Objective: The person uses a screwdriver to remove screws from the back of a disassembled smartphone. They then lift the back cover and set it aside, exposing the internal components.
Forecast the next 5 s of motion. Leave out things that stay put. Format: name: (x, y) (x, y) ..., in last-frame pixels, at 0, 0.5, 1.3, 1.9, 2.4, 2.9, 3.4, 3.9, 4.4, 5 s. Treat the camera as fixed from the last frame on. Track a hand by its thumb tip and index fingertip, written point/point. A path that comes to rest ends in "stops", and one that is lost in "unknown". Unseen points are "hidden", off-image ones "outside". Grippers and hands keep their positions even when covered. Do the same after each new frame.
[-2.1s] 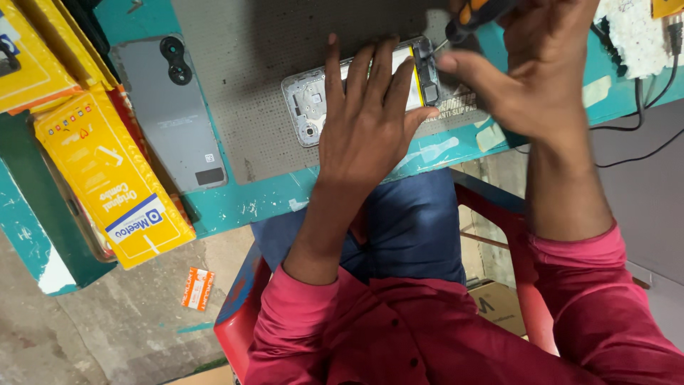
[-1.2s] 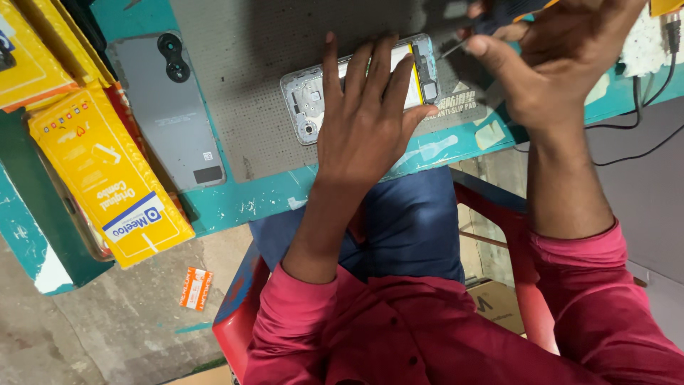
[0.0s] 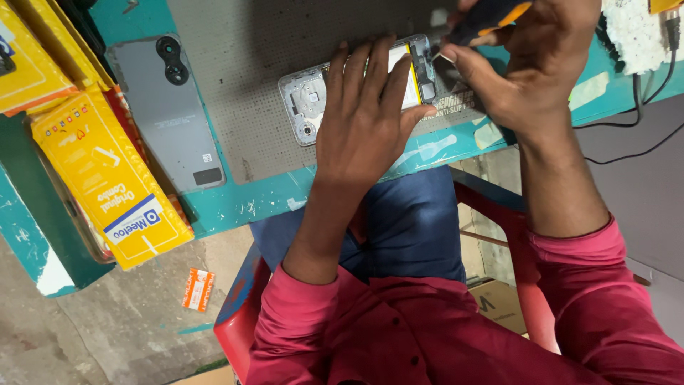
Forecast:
black and orange screwdriver: (487, 16) (481, 16) (465, 18) (475, 20) (470, 23) (464, 25) (466, 25) (467, 24) (466, 26) (461, 30)
right hand: (448, 53)/outside (436, 54)/outside (451, 44)/outside (469, 47)/outside (459, 50)/outside (461, 56)/outside (453, 56)/(502, 1) (470, 55)/(490, 35) (469, 56)/(497, 13) (452, 66)/outside

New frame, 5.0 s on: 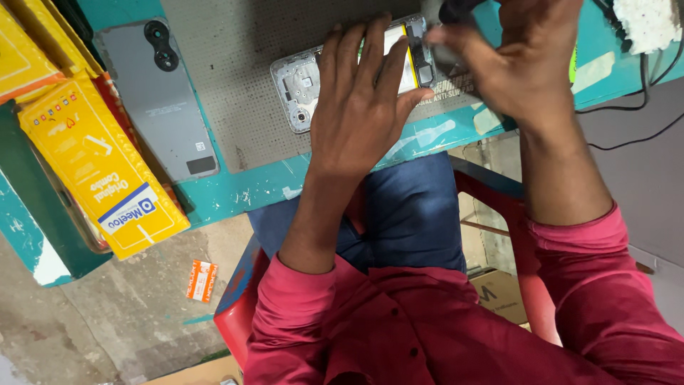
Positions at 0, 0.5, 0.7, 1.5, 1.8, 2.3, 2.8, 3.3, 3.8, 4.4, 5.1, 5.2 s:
black and orange screwdriver: (457, 9) (469, 11) (460, 6) (522, 21) (513, 22) (488, 40) (469, 26) (472, 12) (489, 13) (478, 9) (478, 9) (484, 7)
right hand: (449, 47)/outside (451, 39)/outside (449, 41)/outside (467, 46)/outside (460, 43)/outside (445, 62)/(524, 14) (457, 45)/(479, 11) (459, 45)/outside (454, 49)/outside (448, 53)/outside (448, 46)/outside (443, 46)/outside

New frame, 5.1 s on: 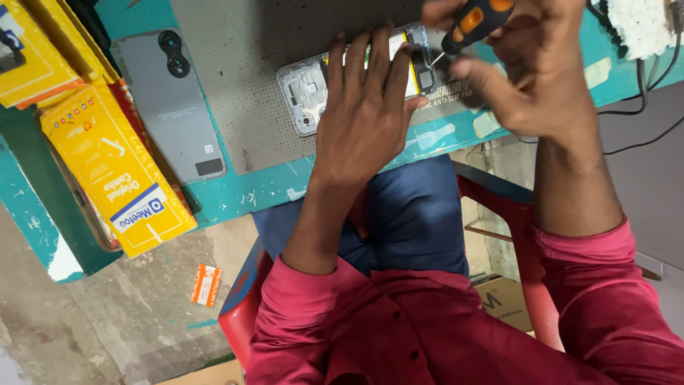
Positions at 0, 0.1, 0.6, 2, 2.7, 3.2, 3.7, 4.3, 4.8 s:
left hand: (426, 99)/(401, 45) (424, 99)/(401, 45) (426, 100)/(401, 45) (427, 96)/(400, 42) (431, 97)/(402, 42) (430, 100)/(402, 45) (429, 101)/(401, 46) (340, 139)/(269, 71) (324, 136)/(258, 63)
right hand: (448, 55)/outside (444, 54)/outside (439, 63)/outside (469, 48)/outside (473, 58)/outside (457, 61)/outside (441, 63)/outside (466, 51)/outside (474, 52)/outside

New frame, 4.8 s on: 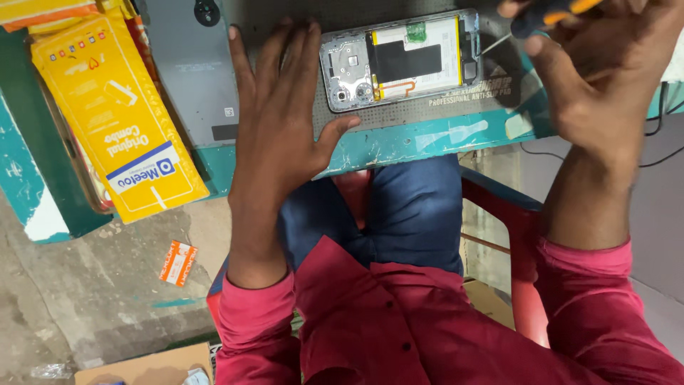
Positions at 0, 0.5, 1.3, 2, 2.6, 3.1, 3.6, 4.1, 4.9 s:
black and orange screwdriver: (548, 14) (537, 13) (412, 67) (390, 86) (375, 85) (380, 85) (391, 69) (373, 75) (488, 38)
left hand: (362, 119)/(311, 25) (359, 114)/(320, 28) (343, 115)/(316, 37) (344, 115)/(317, 34) (343, 111)/(320, 35) (349, 117)/(330, 44) (355, 110)/(361, 76) (366, 99)/(353, 97) (353, 113)/(353, 104)
right hand: (524, 57)/outside (525, 47)/outside (383, 94)/(459, 40) (374, 108)/(389, 73) (365, 111)/(385, 76) (356, 104)/(377, 61) (376, 87)/(379, 50) (358, 115)/(372, 61) (440, 73)/(539, 7)

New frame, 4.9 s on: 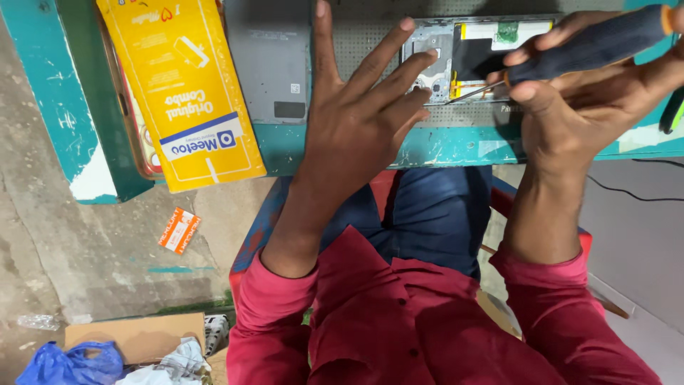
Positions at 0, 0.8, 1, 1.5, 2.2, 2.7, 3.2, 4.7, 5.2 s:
black and orange screwdriver: (582, 50) (584, 55) (581, 56) (581, 61) (518, 94) (529, 97) (484, 101) (480, 53) (493, 57)
left hand: (419, 109)/(422, 99) (406, 96)/(422, 68) (404, 98)/(419, 68) (395, 87)/(402, 103) (400, 113)/(397, 90) (399, 105)/(399, 87) (394, 102)/(400, 87) stops
right hand: (514, 78)/(653, 25) (509, 76)/(651, 43) (509, 74)/(653, 40) (507, 78)/(653, 50) (453, 100)/(589, 86) (457, 104)/(602, 98) (460, 106)/(508, 86) (426, 98)/(514, 31) (441, 92)/(523, 38)

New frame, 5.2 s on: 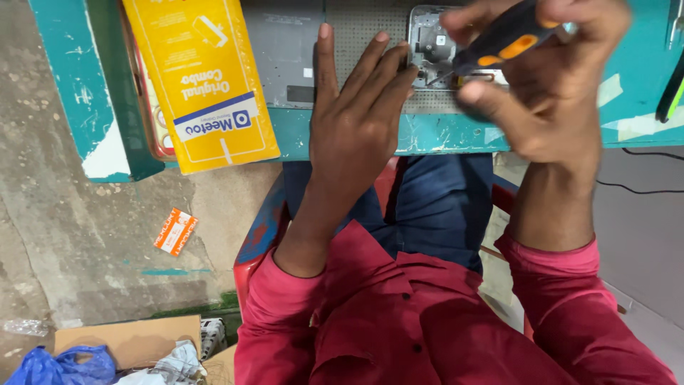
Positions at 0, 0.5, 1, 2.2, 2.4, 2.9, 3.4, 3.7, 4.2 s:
black and orange screwdriver: (504, 40) (495, 32) (494, 34) (501, 32) (497, 33) outside outside outside outside
left hand: (405, 88)/(409, 71) (407, 87)/(407, 68) (405, 87)/(408, 68) (406, 87)/(408, 68) (405, 89)/(408, 69) (398, 94)/(399, 69) (395, 84)/(395, 51) (398, 72)/(394, 37) (393, 108)/(401, 71)
right hand: (451, 79)/(537, 17) (450, 75)/(536, 13) (447, 90)/(545, 7) (458, 79)/(544, 10) (449, 85)/(538, 10) (597, 16)/outside (631, 7)/outside (542, 80)/outside (510, 121)/outside

